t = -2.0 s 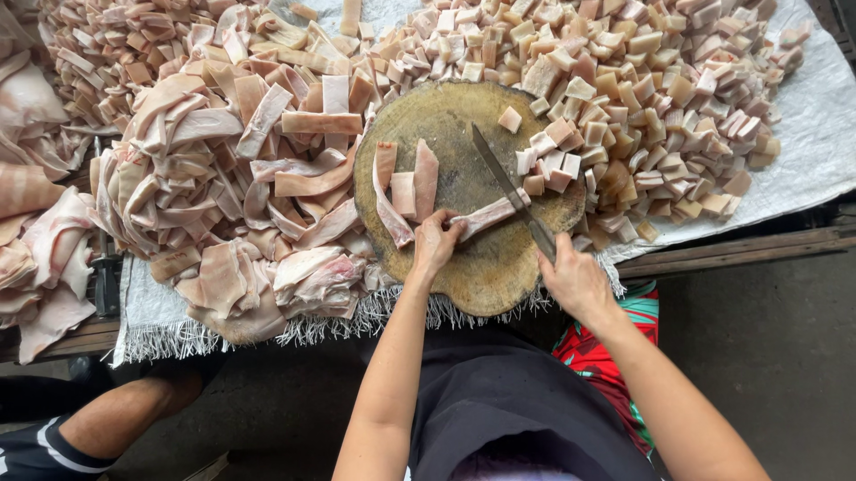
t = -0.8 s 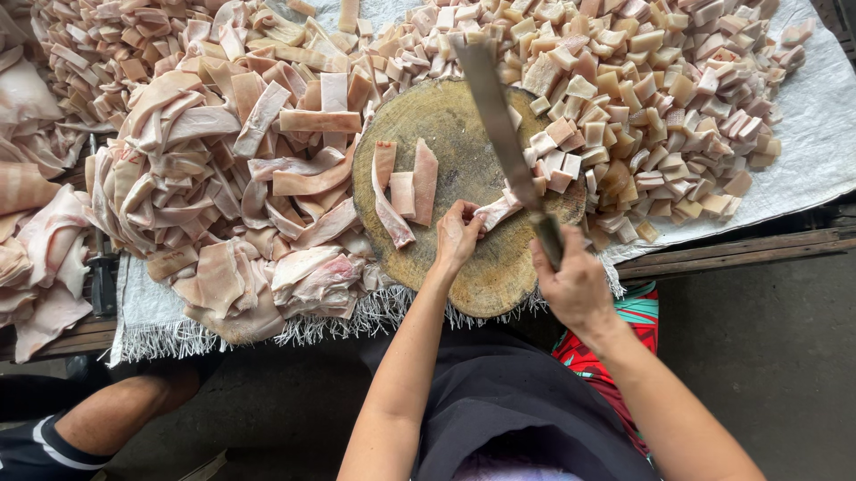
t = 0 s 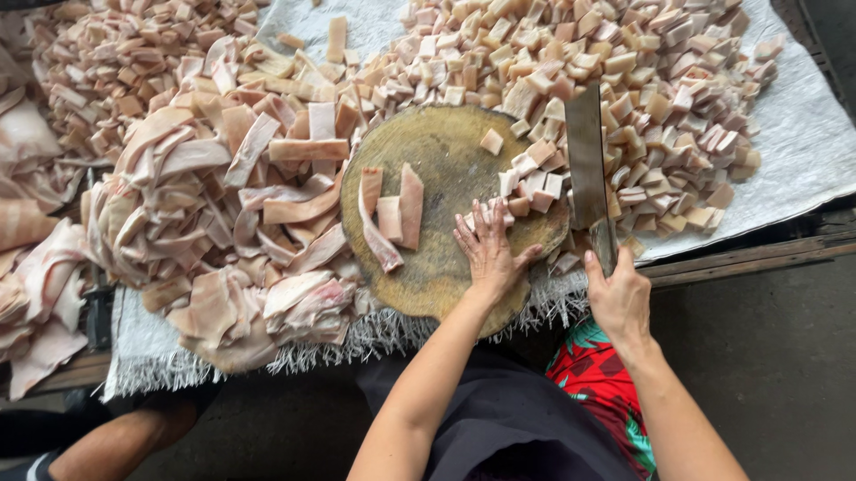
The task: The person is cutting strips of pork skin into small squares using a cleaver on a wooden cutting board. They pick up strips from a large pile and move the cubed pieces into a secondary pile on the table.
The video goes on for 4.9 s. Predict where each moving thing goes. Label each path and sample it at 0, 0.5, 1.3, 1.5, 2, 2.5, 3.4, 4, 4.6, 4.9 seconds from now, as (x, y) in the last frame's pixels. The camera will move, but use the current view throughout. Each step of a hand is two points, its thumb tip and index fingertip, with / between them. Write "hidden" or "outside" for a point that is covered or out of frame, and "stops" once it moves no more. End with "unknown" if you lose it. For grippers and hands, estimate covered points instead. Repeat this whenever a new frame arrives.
steel cleaver: (588, 174) (618, 128) (585, 153) (570, 191) (551, 201) (539, 199) (510, 144) (497, 158) (488, 163) (480, 215)
pointed pork skin strip: (411, 204) (411, 204) (411, 204) (411, 204) (412, 188) (477, 215) (486, 215) stops
handful of pork skin squares: (530, 184) (561, 71) hidden hidden hidden hidden hidden hidden hidden hidden
left hand: (542, 248)/(498, 199) (554, 114)/(587, 67) (444, 107)/(444, 111) (416, 197)/(415, 200) (413, 212)/(401, 211) (454, 217)/(449, 214) (463, 222)/(461, 220) stops
right hand: (589, 254)/(605, 248) (611, 198)/(624, 202) (599, 227)/(609, 224) (590, 257)/(600, 253) (569, 269)/(589, 263) (558, 262)/(571, 256) (536, 239)/(550, 233) (527, 251)/(541, 237) (521, 253)/(535, 239) (511, 271)/(527, 262)

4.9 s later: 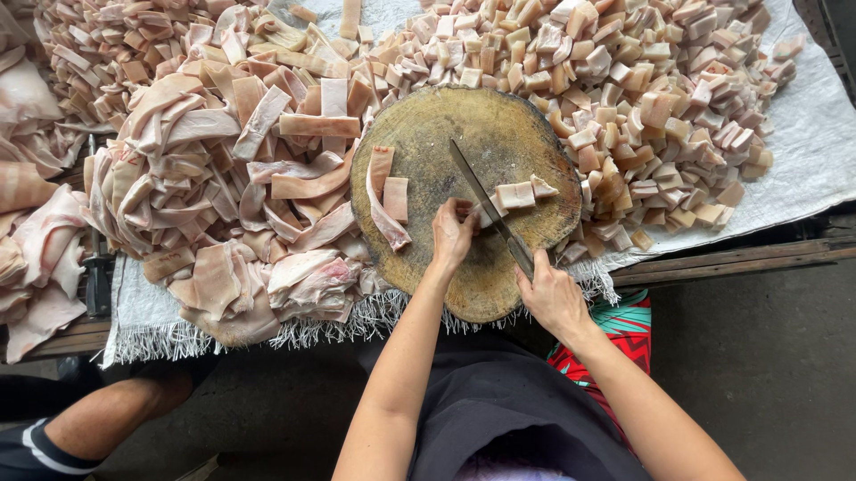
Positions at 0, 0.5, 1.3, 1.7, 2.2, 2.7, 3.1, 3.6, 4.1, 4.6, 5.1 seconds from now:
steel cleaver: (490, 204) (487, 202) (520, 202) (524, 197) (489, 197) (497, 131) (482, 198) (487, 217) (523, 208) (528, 201) (496, 151)
short rectangular pork skin strip: (396, 199) (396, 199) (400, 184) (478, 206) (485, 206) (482, 210) (483, 213) hidden hidden hidden hidden
long curved pork skin strip: (376, 203) (376, 203) (376, 203) (376, 203) (376, 203) (376, 203) (376, 203) (375, 190) (385, 196) (487, 214) (453, 233)
left hand: (474, 213)/(469, 206) (420, 201)/(437, 203) (407, 191)/(402, 202) (474, 210)/(466, 202) (465, 206)/(462, 202) (464, 206)/(468, 202) (472, 213)/(469, 205) (398, 190)/(357, 181) (390, 203)/(384, 180) (450, 249)/(454, 215) (422, 250)/(415, 242)
right hand: (518, 263)/(535, 255) (524, 277)/(534, 275) (543, 268)/(559, 255) (548, 261)/(560, 257) (517, 255)/(533, 244) (530, 240)/(543, 226) (514, 255)/(528, 248) (528, 282)/(537, 270) (549, 271)/(565, 263) (549, 266)/(567, 255) (528, 249)/(543, 235)

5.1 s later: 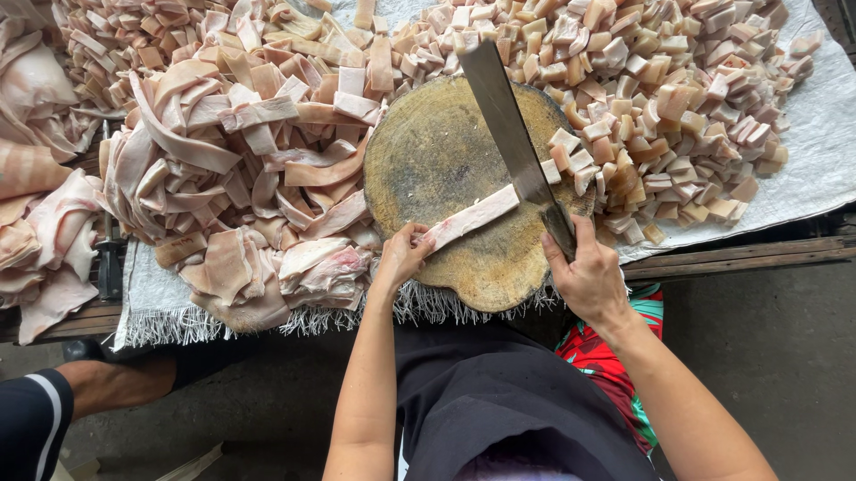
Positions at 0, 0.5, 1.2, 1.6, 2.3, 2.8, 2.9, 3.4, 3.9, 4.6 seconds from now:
steel cleaver: (514, 140) (518, 178) (521, 164) (501, 192) (498, 198) (498, 132) (483, 185) (494, 140) (483, 208) (629, 176)
long curved pork skin strip: (473, 216) (467, 218) (473, 215) (478, 215) (476, 219) (481, 213) (481, 212) (480, 215) (459, 228) hidden
row of pork skin squares: hidden hidden hidden (526, 172) (526, 172) (526, 172) (526, 172) (526, 172) (526, 172) (570, 152)
left hand: (434, 240)/(427, 232) (430, 235)/(429, 229) (448, 231)/(446, 227) (453, 229)/(451, 222) (460, 225)/(460, 220) (464, 221)/(466, 219) (465, 220)/(465, 218) (462, 222)/(462, 218) (452, 222)/(449, 220) (549, 217)/(516, 162)
right hand: (544, 239)/(558, 226) (544, 245)/(556, 243) (546, 237)/(558, 236) (527, 250)/(545, 247) (524, 257)/(542, 255) (527, 242)/(542, 237) (512, 256)/(532, 249) (529, 248)/(541, 241) (518, 268)/(533, 268) (614, 255)/(623, 258)

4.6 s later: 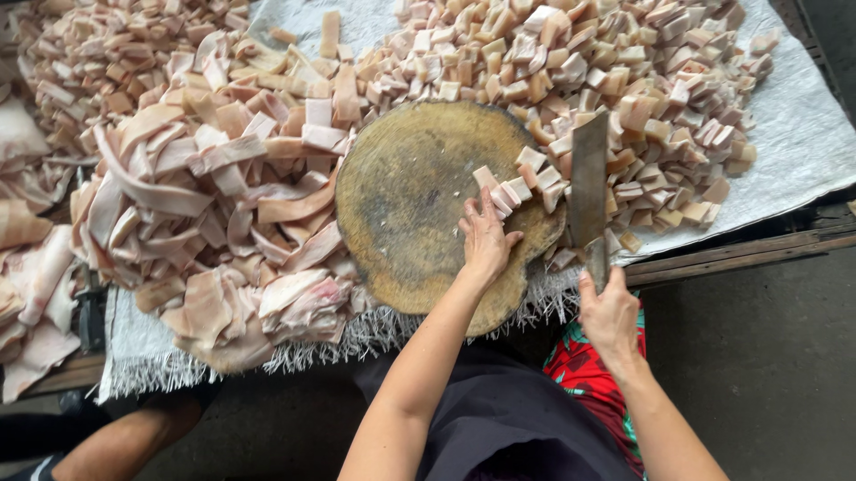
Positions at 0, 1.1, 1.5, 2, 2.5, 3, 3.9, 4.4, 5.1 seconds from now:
steel cleaver: (590, 194) (574, 114) (491, 173) (484, 184) (491, 177) stops
bunch of long pork skin strips: hidden hidden hidden (283, 154) (323, 174) (293, 143) (389, 212) stops
row of pork skin squares: (510, 191) outside hidden hidden hidden hidden hidden hidden hidden
left hand: (520, 237)/(481, 186) (521, 39)/(515, 6) (357, 188)/(363, 192) (327, 178)/(294, 162) (338, 213)/(312, 177) (290, 180)/(278, 153) (337, 243)/(301, 203) (324, 208)/(292, 189) (306, 167)/(276, 142)
right hand: (583, 274)/(593, 275) (583, 196)/(591, 193) (523, 241)/(533, 228) (510, 245)/(525, 229) stops

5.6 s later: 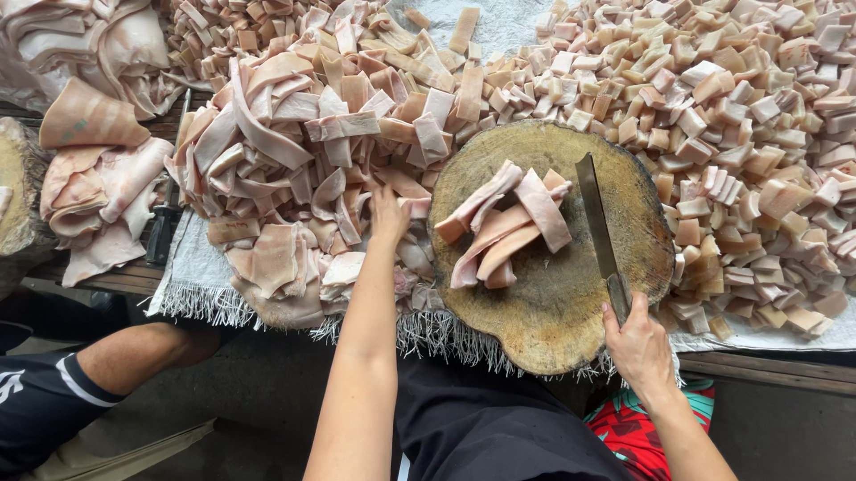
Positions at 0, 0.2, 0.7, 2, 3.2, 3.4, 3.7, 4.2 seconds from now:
steel cleaver: (599, 232) (598, 231) (598, 229) (654, 265) (649, 230) (638, 252) (677, 206) (648, 225)
left hand: (411, 200)/(387, 179) (401, 202)/(374, 196) (401, 191)/(392, 195) (548, 269)/(540, 255) (562, 269)/(551, 253) (562, 271)/(550, 259) (566, 269)/(553, 259) (567, 269)/(559, 259)
right hand: (606, 305)/(629, 296) (605, 305)/(628, 295) (605, 302)/(627, 293) (650, 344)/(663, 341) (649, 324)/(668, 321) (644, 328)/(660, 325) (665, 325)/(675, 320) (649, 323)/(663, 320)

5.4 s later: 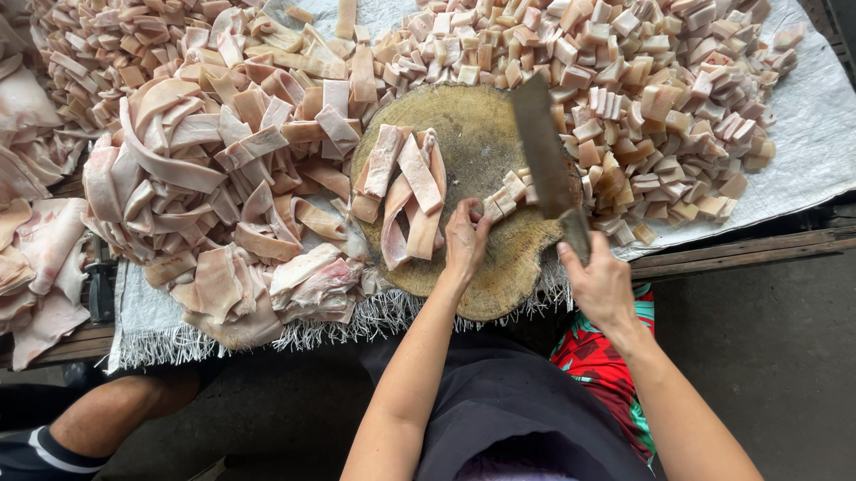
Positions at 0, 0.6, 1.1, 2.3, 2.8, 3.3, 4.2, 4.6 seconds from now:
steel cleaver: (548, 163) (592, 158) (602, 152) (555, 189) (520, 183) (523, 133) (530, 181) (507, 193)
flat pink pork skin strip: (419, 172) (419, 172) hidden (500, 202) (497, 205) (501, 203) stops
pair of tan pork skin strips: (503, 199) (552, 131) hidden hidden hidden hidden hidden hidden
left hand: (491, 215)/(474, 201) (547, 123)/(539, 133) (454, 100)/(458, 84) (478, 208)/(469, 203) (472, 207)/(466, 200) (482, 207)/(477, 199) (487, 205)/(486, 199) (491, 203)/(487, 192)
right hand: (562, 247)/(576, 248) (587, 230)/(595, 235) (604, 236)/(612, 233) (569, 254)/(584, 245) (541, 243)/(557, 237) (546, 232)/(559, 227) (554, 246)/(566, 246) (529, 256)/(547, 249)

